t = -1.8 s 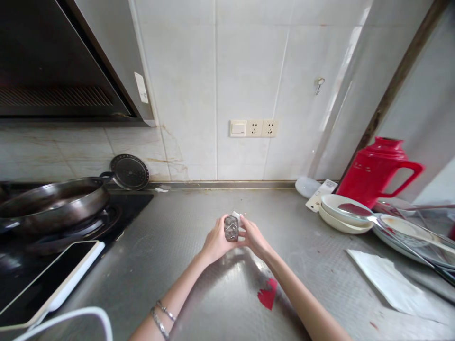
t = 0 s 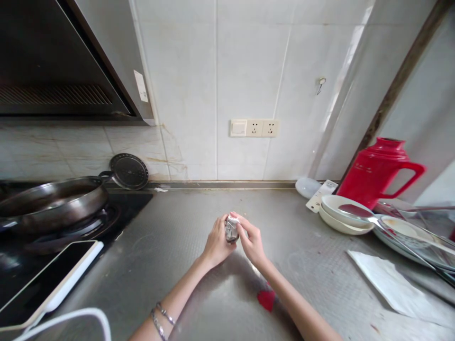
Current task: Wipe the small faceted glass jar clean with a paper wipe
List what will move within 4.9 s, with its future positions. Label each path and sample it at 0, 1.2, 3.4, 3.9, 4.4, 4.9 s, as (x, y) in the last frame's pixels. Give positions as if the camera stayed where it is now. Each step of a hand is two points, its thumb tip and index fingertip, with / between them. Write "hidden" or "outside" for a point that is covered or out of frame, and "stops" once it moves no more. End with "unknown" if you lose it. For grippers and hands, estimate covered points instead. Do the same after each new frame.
small white paper wipe: (233, 220) (242, 215) (225, 227) (237, 214) (236, 217) (236, 218)
right hand: (237, 225)/(229, 217) (245, 221)/(237, 216) (232, 235)/(221, 226) (238, 220)/(231, 215) (233, 224)/(229, 219) (237, 220)/(231, 223)

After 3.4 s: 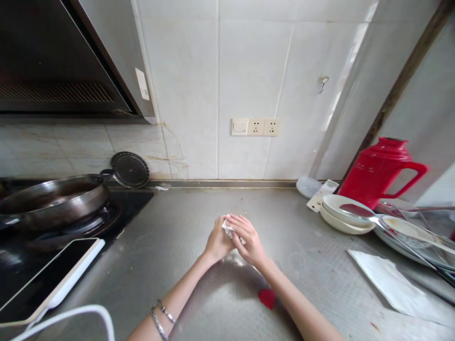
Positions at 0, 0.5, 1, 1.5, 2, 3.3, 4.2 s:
small white paper wipe: (227, 225) (238, 213) (237, 216) (237, 216) (238, 213) (229, 222) (230, 221)
right hand: (234, 234)/(223, 224) (240, 218)/(232, 214) (234, 223)/(231, 218) (238, 218)/(232, 221) (243, 222)/(236, 214) (236, 229)/(227, 222) (236, 232)/(228, 221)

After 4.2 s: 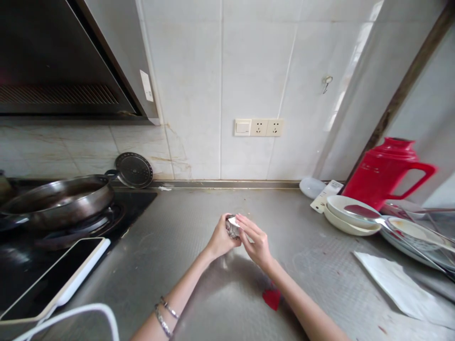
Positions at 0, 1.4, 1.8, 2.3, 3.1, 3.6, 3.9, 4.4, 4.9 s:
small white paper wipe: (234, 222) (238, 221) (235, 220) (241, 217) (240, 212) (243, 213) (241, 217) (243, 215) (232, 221)
right hand: (241, 232)/(233, 222) (243, 226)/(235, 220) (241, 226)/(232, 221) (248, 224)/(241, 218) (240, 230)/(235, 211) (243, 222)/(236, 215) (241, 221)/(235, 222) (245, 220)/(238, 217) (239, 231)/(231, 221)

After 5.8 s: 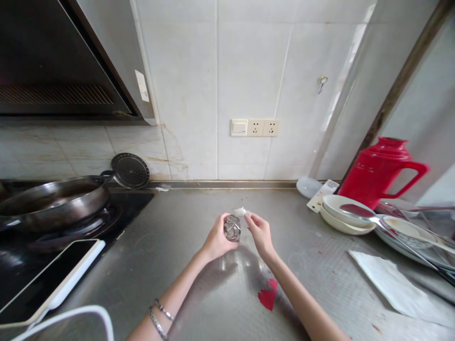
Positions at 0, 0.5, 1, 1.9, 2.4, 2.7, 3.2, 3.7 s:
small white paper wipe: (241, 212) (235, 219) (225, 229) (229, 223) (238, 216) (237, 214) (238, 215) (239, 218)
right hand: (245, 215)/(240, 215) (239, 224)/(233, 219) (234, 237)/(223, 231) (237, 231)/(230, 224) (242, 218)/(237, 217) (235, 227)/(232, 213) (236, 223)/(231, 215) (240, 216)/(233, 218)

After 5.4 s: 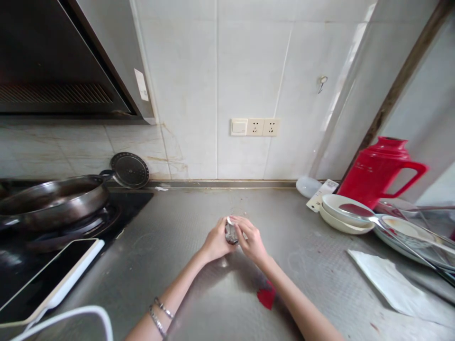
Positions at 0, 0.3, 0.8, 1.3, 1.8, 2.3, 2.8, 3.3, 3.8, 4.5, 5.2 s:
small white paper wipe: (230, 221) (238, 217) (232, 216) (232, 217) (239, 214) (224, 223) (235, 215) (237, 215) (237, 216) (227, 220) (240, 214)
right hand: (236, 228)/(227, 222) (241, 217)/(234, 221) (237, 220)/(232, 218) (237, 222)/(230, 217) (241, 217)/(236, 216) (235, 232)/(222, 225) (238, 218)/(232, 214) (235, 222)/(233, 213) (239, 216)/(233, 217) (235, 233)/(226, 219) (245, 215)/(238, 221)

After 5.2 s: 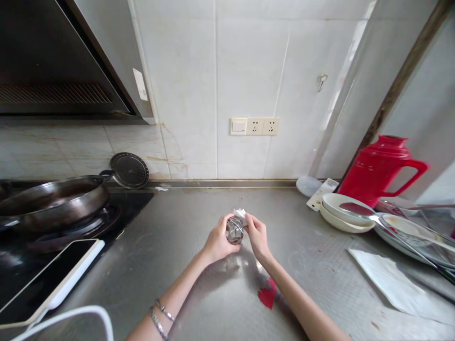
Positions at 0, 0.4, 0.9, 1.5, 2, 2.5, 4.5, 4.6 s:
small faceted glass jar: (235, 230) (231, 230) (234, 230) (226, 223) (234, 230) hidden hidden (231, 230)
small white paper wipe: (240, 214) (228, 221) (235, 215) (226, 218) (234, 216) (231, 217) stops
left hand: (240, 247)/(234, 217) (237, 241)/(234, 218) (238, 245)/(233, 216) (238, 235)/(228, 212) (239, 245)/(234, 217) unknown
right hand: (245, 215)/(238, 221) (235, 230)/(226, 222) (241, 218)/(233, 218) (233, 232)/(227, 222) (240, 219)/(233, 216) (238, 224)/(230, 219) (236, 229)/(227, 217) (238, 226)/(229, 215)

